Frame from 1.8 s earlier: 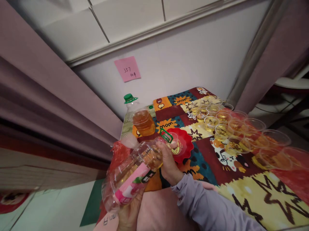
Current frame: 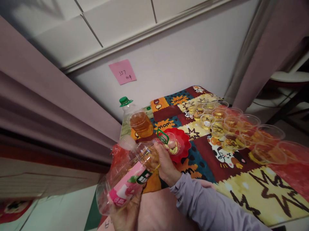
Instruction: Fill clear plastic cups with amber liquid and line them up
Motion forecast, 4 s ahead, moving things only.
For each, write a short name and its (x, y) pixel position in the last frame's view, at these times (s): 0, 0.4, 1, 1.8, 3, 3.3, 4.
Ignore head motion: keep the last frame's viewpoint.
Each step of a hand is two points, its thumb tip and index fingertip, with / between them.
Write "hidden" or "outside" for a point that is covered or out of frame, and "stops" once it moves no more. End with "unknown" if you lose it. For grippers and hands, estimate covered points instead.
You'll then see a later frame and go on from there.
left hand: (106, 198)/(119, 178) (106, 193)/(117, 175) (107, 195)/(117, 175) (108, 198)/(117, 176) (110, 196)/(117, 176) (111, 193)/(117, 176) (110, 192)/(116, 174)

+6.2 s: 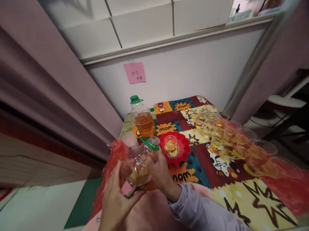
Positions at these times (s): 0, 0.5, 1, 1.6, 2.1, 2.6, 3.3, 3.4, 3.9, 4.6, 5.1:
large plastic bottle with pink label: (138, 168) (132, 173) (131, 175) (131, 173) hidden hidden (136, 182) (137, 184) (139, 185) (135, 185) (130, 176)
clear plastic cup: (170, 144) (170, 144) (171, 144) (226, 152) (246, 173) (245, 171) hidden hidden hidden hidden hidden
clear plastic cup: hidden hidden hidden hidden hidden hidden (127, 144) (127, 144) (126, 145) (123, 127) (171, 149)
left hand: (141, 185)/(118, 160) (137, 187)/(109, 166) (138, 193)/(109, 172) (138, 189)/(109, 166) unknown
right hand: (140, 155)/(143, 151) (169, 135)/(170, 128) (170, 145)/(169, 134) (225, 156)/(223, 132) (239, 175)/(238, 160) (240, 172)/(240, 161) (170, 148)/(166, 144) (152, 147)/(150, 145) (133, 143)/(133, 143) (134, 129)/(137, 129) (176, 150)/(178, 150)

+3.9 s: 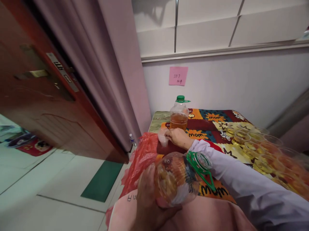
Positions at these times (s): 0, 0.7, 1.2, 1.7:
large plastic bottle with pink label: (178, 178) (175, 176) (169, 165) (172, 163)
clear plastic cup: (163, 137) (174, 118) (208, 154) (222, 157)
left hand: (173, 200)/(152, 169) (176, 200)/(151, 166) (173, 188)/(149, 157) (176, 183)/(153, 153)
right hand: (167, 137)/(166, 138) (177, 123)/(180, 125) (211, 157)/(212, 159) (270, 120)/(244, 114)

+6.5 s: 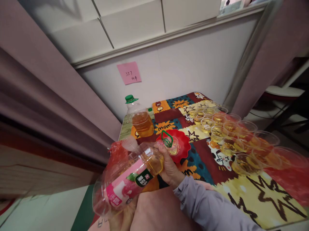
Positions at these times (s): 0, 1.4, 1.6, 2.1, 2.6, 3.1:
left hand: (108, 195)/(116, 181) (114, 193)/(117, 177) unknown

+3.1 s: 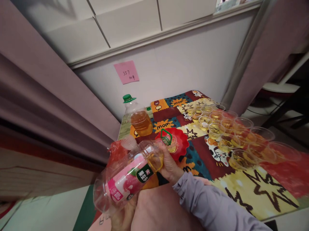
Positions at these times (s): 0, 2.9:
large plastic bottle with pink label: (129, 175) (129, 185)
left hand: (108, 192)/(118, 173) (109, 199)/(94, 180)
right hand: (157, 143)/(151, 145) (139, 160)/(141, 150)

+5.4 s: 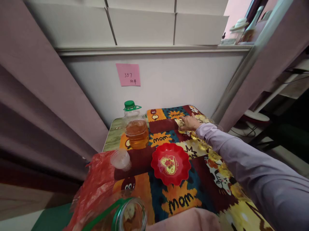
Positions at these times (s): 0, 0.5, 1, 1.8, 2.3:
large plastic bottle with pink label: hidden hidden outside outside (120, 216)
clear plastic cup: (121, 160) (121, 160) (123, 162) (150, 145) (170, 161)
right hand: (181, 128)/(180, 119) (173, 125)/(173, 118) (124, 165)/(124, 165) (154, 152)/(153, 152) (172, 165)/(170, 164)

